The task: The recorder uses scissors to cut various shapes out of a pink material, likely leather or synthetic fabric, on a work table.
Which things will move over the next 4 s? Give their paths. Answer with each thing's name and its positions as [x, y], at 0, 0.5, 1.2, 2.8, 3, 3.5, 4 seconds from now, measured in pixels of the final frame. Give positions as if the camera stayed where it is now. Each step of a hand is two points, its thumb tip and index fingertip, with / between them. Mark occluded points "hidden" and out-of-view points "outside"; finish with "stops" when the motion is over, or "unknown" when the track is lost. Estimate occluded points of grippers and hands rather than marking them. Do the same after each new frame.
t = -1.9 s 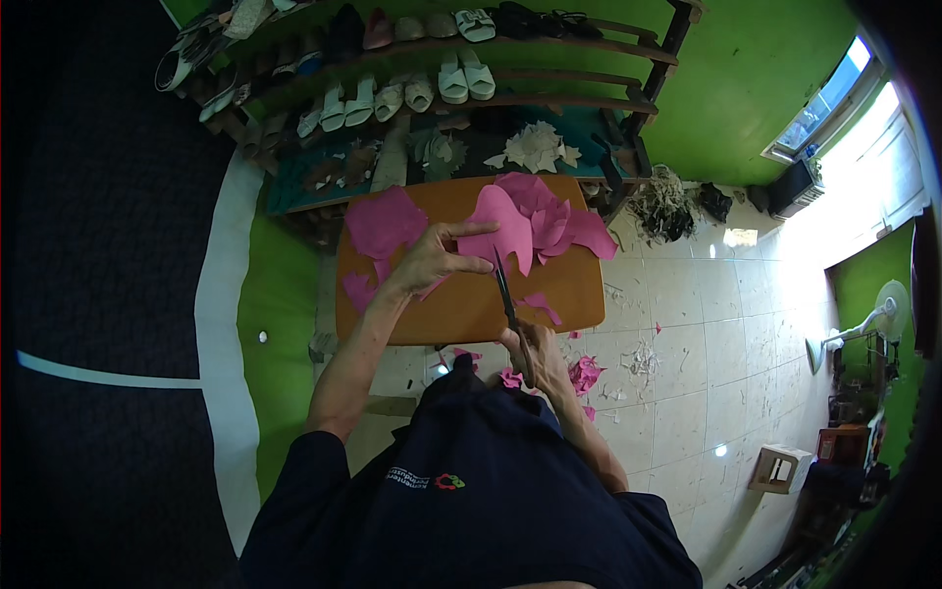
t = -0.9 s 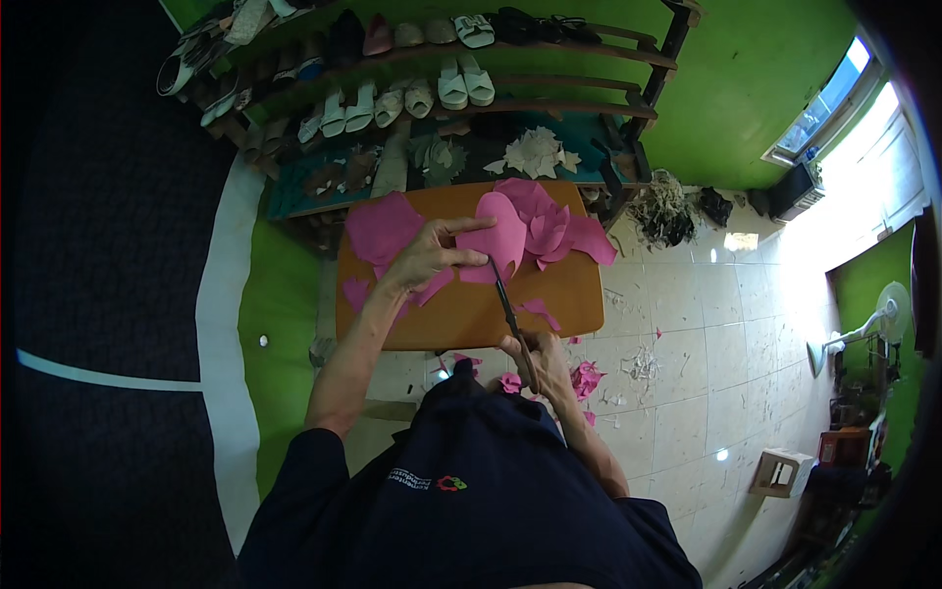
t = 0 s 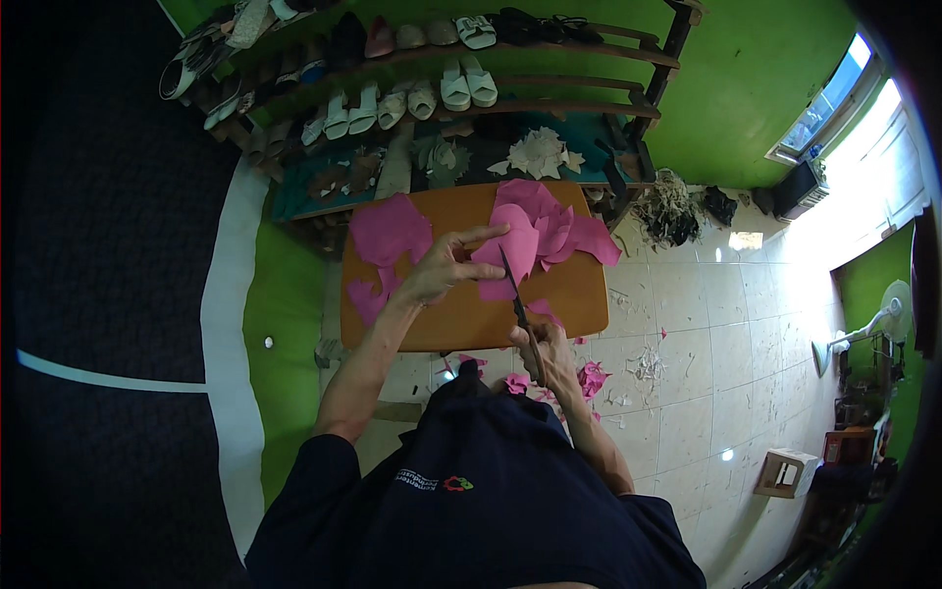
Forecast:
small pink leather sheet: [506, 252] [510, 271] [507, 276] [515, 279] [514, 280] [518, 274] [520, 283]
left hand: [496, 274]/[508, 232] [497, 284]/[515, 240] [494, 286]/[510, 246] [493, 287]/[512, 253] [494, 286]/[511, 248] [497, 283]/[507, 245] [495, 291]/[511, 255]

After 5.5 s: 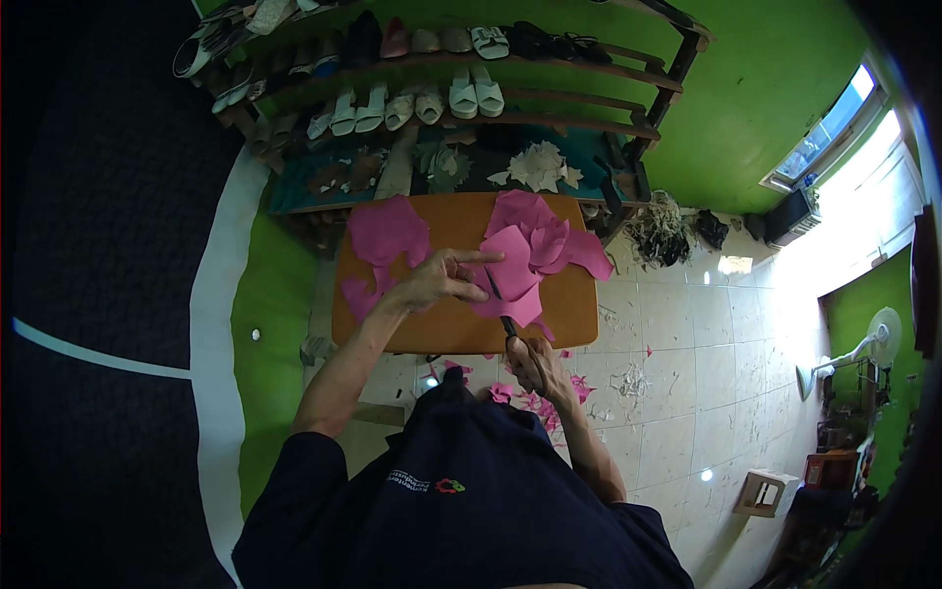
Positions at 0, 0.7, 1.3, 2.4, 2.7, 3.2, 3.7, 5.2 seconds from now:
left hand: [485, 297]/[504, 259] [483, 302]/[500, 264] [483, 302]/[499, 264] [484, 296]/[495, 258] [486, 294]/[492, 254] [487, 288]/[490, 250] stops
right hand: [507, 340]/[522, 367] [506, 343]/[516, 368] [510, 344]/[512, 371] [504, 336]/[511, 361] [507, 334]/[513, 358] [513, 324]/[512, 358] [506, 328]/[513, 356] [499, 323]/[510, 352]

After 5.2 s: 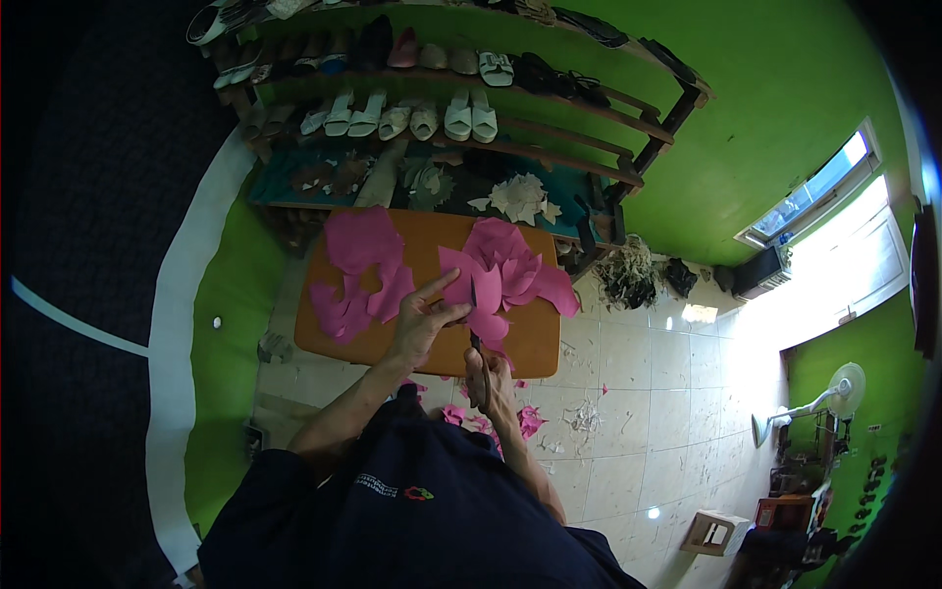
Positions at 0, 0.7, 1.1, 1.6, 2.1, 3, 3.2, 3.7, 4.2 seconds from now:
long dark scissors: [475, 340] [479, 343] [481, 340] [480, 332] [483, 358] stops
small pink leather sheet: [469, 293] [468, 299] [468, 299] [462, 308] [436, 312] [442, 330] [441, 329] [448, 306] [427, 308]
left hand: [466, 310]/[459, 274] [470, 317]/[464, 286] [472, 317]/[466, 287] [452, 307]/[454, 285] [438, 313]/[452, 302] [446, 327]/[462, 314] [446, 329]/[463, 316] [440, 311]/[455, 275] [429, 323]/[432, 282]
right hand: [465, 348]/[472, 378] [470, 344]/[469, 369] [469, 346]/[472, 373] [470, 358]/[473, 384] [478, 378]/[481, 392] [472, 378]/[487, 396] [471, 380]/[483, 398] [478, 372]/[484, 394] [480, 374]/[480, 399]

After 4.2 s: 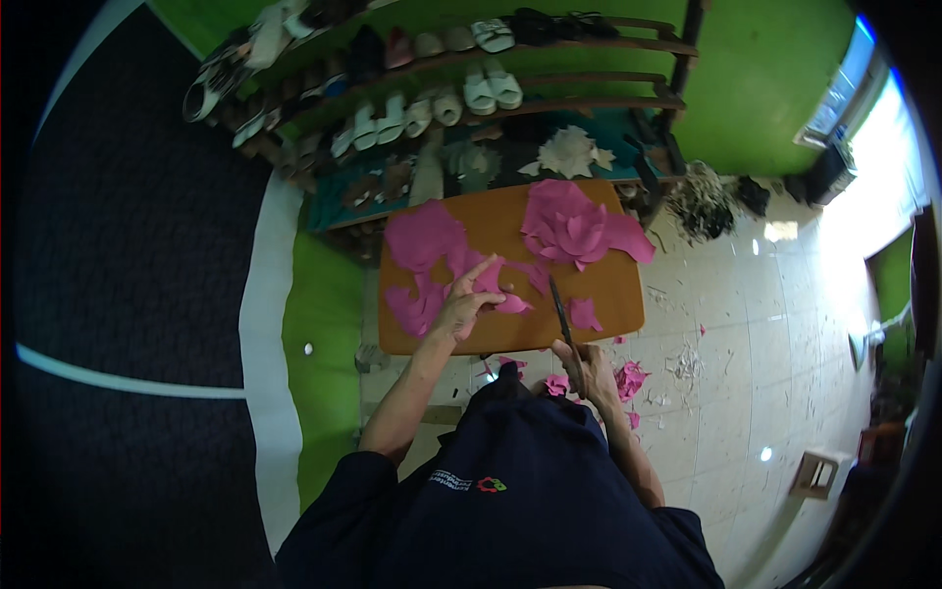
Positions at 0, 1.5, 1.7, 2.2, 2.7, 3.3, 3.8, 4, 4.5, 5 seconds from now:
long dark scissors: [565, 327] [613, 376] [614, 373] [630, 387] [627, 394] [608, 376] [594, 371] [592, 365] [567, 313] [558, 289]
broad pink leather sheet: [464, 264] [464, 264] [464, 264] [464, 264] [464, 264] [464, 264] [475, 281] [479, 287] [488, 226] [481, 222]
thin pink leather strip: [531, 274] [545, 291] hidden hidden hidden hidden hidden hidden hidden hidden
left hand: [500, 301]/[495, 260] [580, 340]/[579, 312] [588, 383]/[598, 374] [536, 252]/[533, 247] [530, 267]/[528, 264] [548, 366]/[554, 360] [463, 302]/[468, 299] [481, 307]/[492, 297] [538, 250]/[531, 222] [543, 247]/[533, 210]
right hand: [558, 343]/[565, 367] [599, 380]/[597, 410] [601, 377]/[601, 405] [617, 391]/[614, 419] [615, 397]/[610, 425] [595, 386]/[599, 410] [584, 380]/[588, 405] [581, 375]/[584, 398] [548, 330]/[560, 350] [535, 305]/[557, 326]

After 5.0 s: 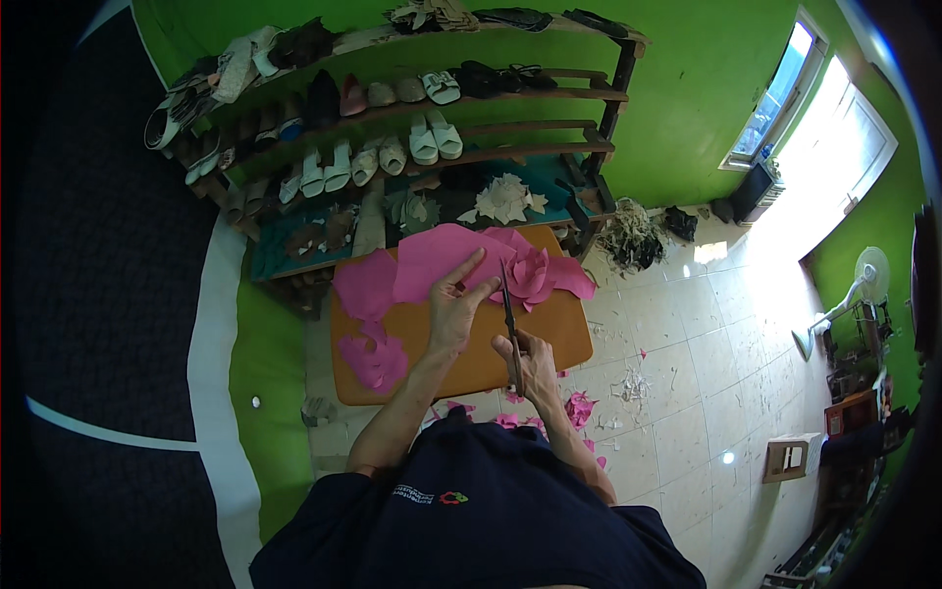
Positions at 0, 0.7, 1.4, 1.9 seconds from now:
left hand: [496, 284]/[484, 251] [511, 291]/[501, 258] [473, 286]/[466, 262] [466, 297]/[467, 258]

